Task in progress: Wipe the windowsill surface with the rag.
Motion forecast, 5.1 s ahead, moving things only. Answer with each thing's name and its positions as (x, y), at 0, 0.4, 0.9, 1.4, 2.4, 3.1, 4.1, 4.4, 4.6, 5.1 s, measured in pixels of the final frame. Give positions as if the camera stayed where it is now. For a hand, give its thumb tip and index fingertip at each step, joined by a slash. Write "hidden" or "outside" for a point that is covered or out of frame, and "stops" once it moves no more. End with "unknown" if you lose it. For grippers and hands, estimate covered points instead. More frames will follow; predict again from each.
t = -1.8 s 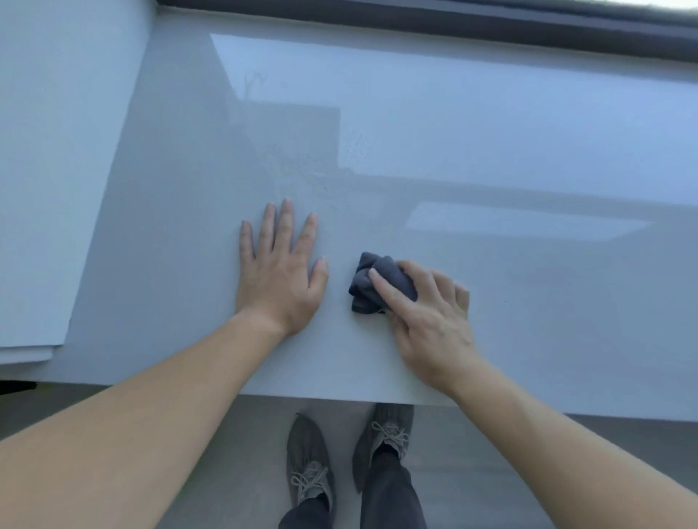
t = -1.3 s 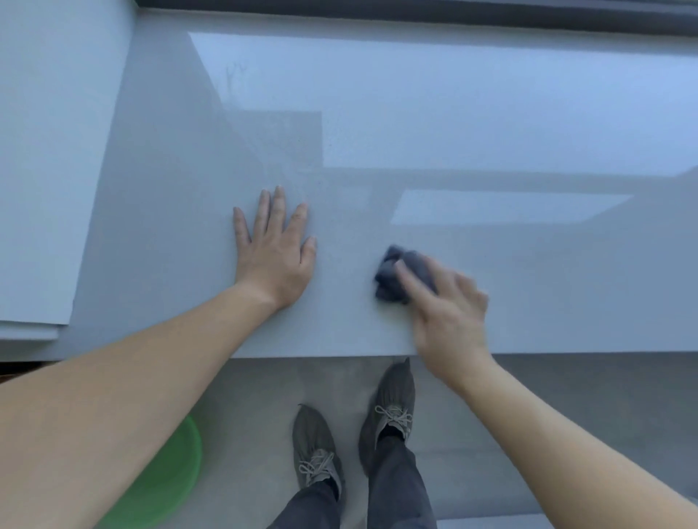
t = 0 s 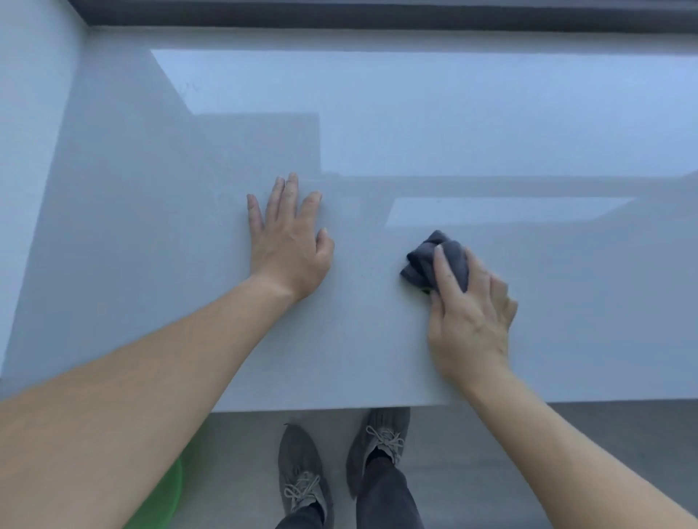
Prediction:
dark gray rag: (435, 263) (409, 237) (404, 84) (414, 40) (421, 72) (481, 89) (485, 181) (483, 236) (469, 259) (460, 356)
left hand: (318, 229)/(312, 189) (331, 171)/(316, 132) (334, 153)/(315, 137) (342, 109)/(325, 77) (337, 102)/(320, 77) (390, 171)/(366, 141) (390, 206)/(374, 180) (394, 288)/(382, 245) stops
right hand: (439, 295)/(442, 251) (444, 266)/(411, 226) (420, 107)/(405, 71) (419, 66)/(413, 28) (433, 94)/(419, 63) (495, 116)/(479, 80) (492, 210)/(484, 170) (503, 260)/(479, 223) (482, 292)/(467, 249) (480, 385)/(456, 343)

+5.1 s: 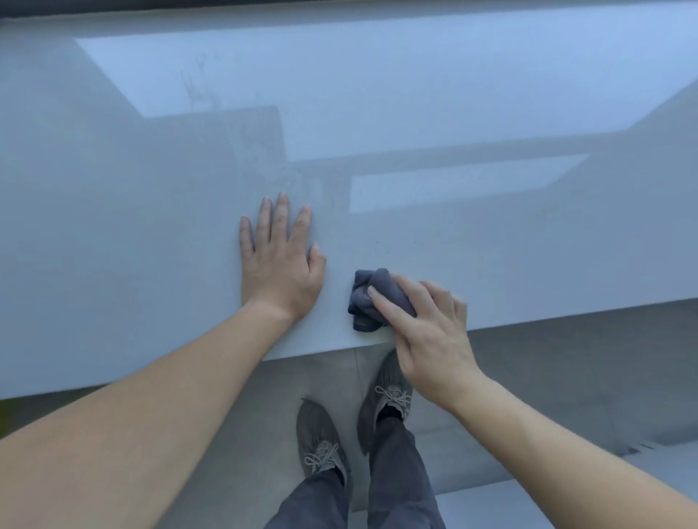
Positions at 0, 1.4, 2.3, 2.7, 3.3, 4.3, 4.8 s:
dark gray rag: (380, 300) (447, 196) (430, 80) (414, 50) (346, 19) (431, 39) (459, 48)
left hand: (311, 246)/(300, 206) (395, 206)/(380, 180) (347, 104)/(334, 75) (336, 66)/(322, 41) (339, 63)/(321, 41) (348, 65)/(331, 42) (388, 114)/(371, 100)
right hand: (401, 325)/(374, 288) (473, 214)/(444, 184) (449, 103)/(426, 71) (431, 68)/(409, 40) (355, 37)/(344, 6) (450, 55)/(430, 29) (474, 70)/(457, 38)

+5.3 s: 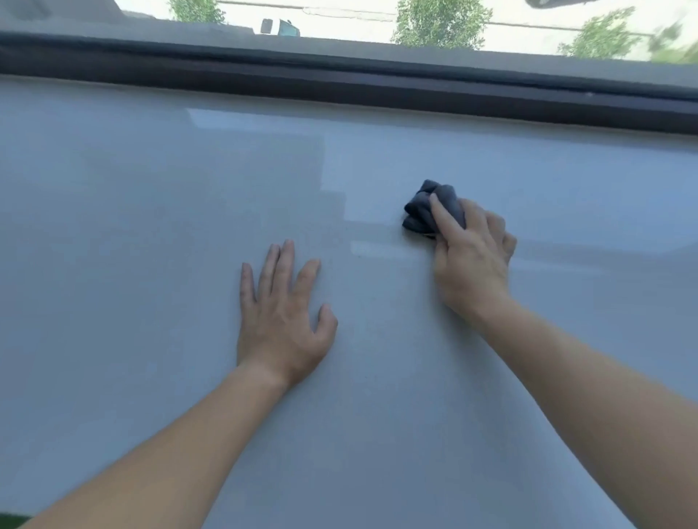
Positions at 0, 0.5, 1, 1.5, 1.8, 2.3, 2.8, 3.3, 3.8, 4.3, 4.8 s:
dark gray rag: (433, 208) (442, 252) (389, 365) (334, 484) (407, 465) (415, 505) (434, 451) (433, 398) (455, 314) (466, 254) (445, 211)
left hand: (323, 308)/(310, 262) (322, 304)/(309, 256) (303, 350)/(296, 295) (288, 427)/(290, 361) (288, 416)/(287, 358) (338, 424)/(340, 355) (373, 406)/(367, 343) (378, 406)/(371, 347) (386, 290)/(379, 256) (382, 227)/(383, 196) (391, 200)/(380, 162)
right hand: (444, 241)/(433, 199) (450, 289)/(441, 243) (406, 412)/(390, 357) outside/(334, 475) (418, 524)/(409, 452) outside/(417, 494) (459, 493)/(431, 442) (453, 437)/(434, 389) (472, 346)/(459, 300) (478, 291)/(456, 246) (472, 244)/(432, 208)

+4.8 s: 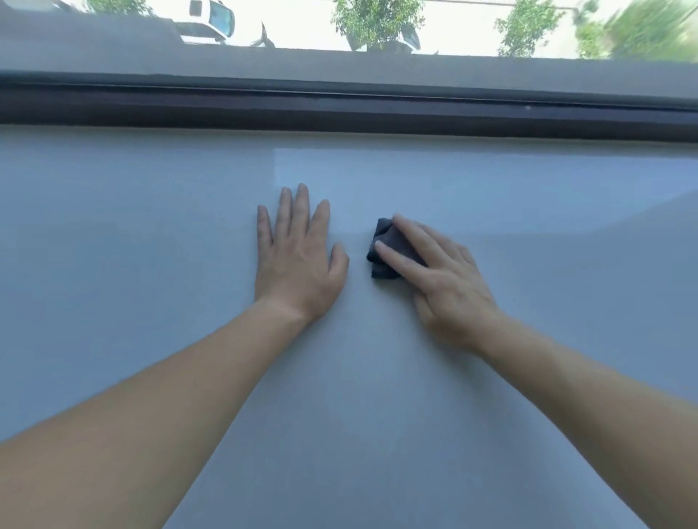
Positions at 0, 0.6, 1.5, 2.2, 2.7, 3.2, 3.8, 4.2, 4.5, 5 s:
dark gray rag: (395, 249) (407, 153) (494, 172) (471, 277) (507, 304) (536, 393) outside outside (619, 448) (599, 344)
left hand: (335, 242)/(319, 197) (338, 242)/(320, 198) (386, 289)/(366, 253) (392, 315)/(372, 269) (392, 326)/(369, 279) (420, 444)/(396, 376) (421, 441)/(396, 381) (429, 433)/(405, 379) (468, 411)/(450, 358) (480, 351)/(455, 304)
right hand: (426, 283)/(381, 246) (420, 188)/(395, 146) (507, 205)/(487, 163) (509, 306)/(464, 272) (536, 344)/(494, 301) (568, 442)/(528, 383) outside outside (636, 496)/(612, 439) (618, 386)/(596, 330)

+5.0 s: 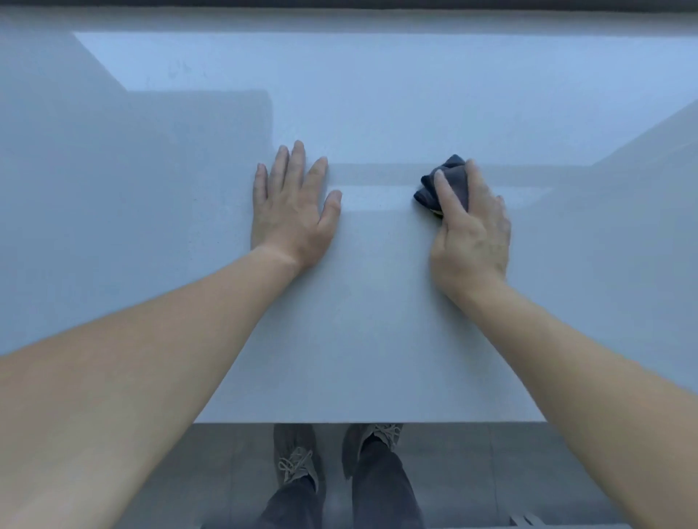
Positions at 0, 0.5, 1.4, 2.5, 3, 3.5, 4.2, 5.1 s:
dark gray rag: (443, 187) (403, 141) (382, 37) (432, 56) (445, 106) (466, 133) (475, 196) (468, 337)
left hand: (330, 192)/(317, 156) (334, 194)/(318, 158) (342, 103)/(327, 67) (342, 101)/(328, 71) (395, 170)/(377, 142) (397, 175)/(377, 140) (399, 177)/(379, 141) (419, 306)/(409, 254)
right hand: (459, 226)/(441, 175) (421, 182)/(394, 136) (393, 69)/(376, 33) (447, 88)/(426, 52) (472, 141)/(442, 100) (501, 164)/(464, 129) (496, 240)/(474, 192) (489, 382)/(467, 334)

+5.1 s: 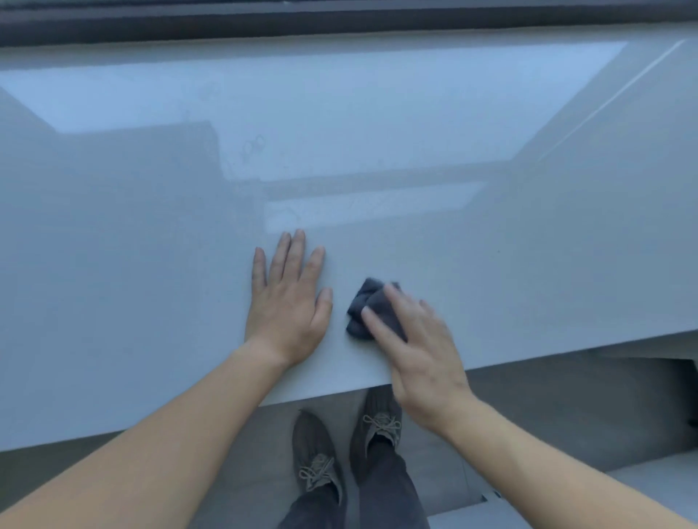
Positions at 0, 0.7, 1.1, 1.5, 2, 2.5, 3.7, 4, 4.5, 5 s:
dark gray rag: (374, 310) (462, 281) (473, 225) (450, 174) (432, 94) (388, 77) (452, 35) (446, 58) (479, 63) (474, 124)
left hand: (326, 288)/(316, 244) (330, 288)/(317, 246) (360, 222)/(345, 188) (370, 187)/(352, 155) (370, 186)/(352, 156) (358, 117)/(339, 92) (362, 112)/(340, 87) (362, 111)/(341, 86) (366, 123)/(353, 95) (419, 207)/(401, 179)
right hand: (397, 348)/(371, 307) (473, 322)/(463, 273) (492, 263)/(474, 223) (477, 205)/(450, 168) (447, 123)/(428, 85) (408, 105)/(384, 76) (466, 56)/(453, 24) (466, 80)/(446, 55) (497, 89)/(481, 57) (493, 156)/(473, 118)

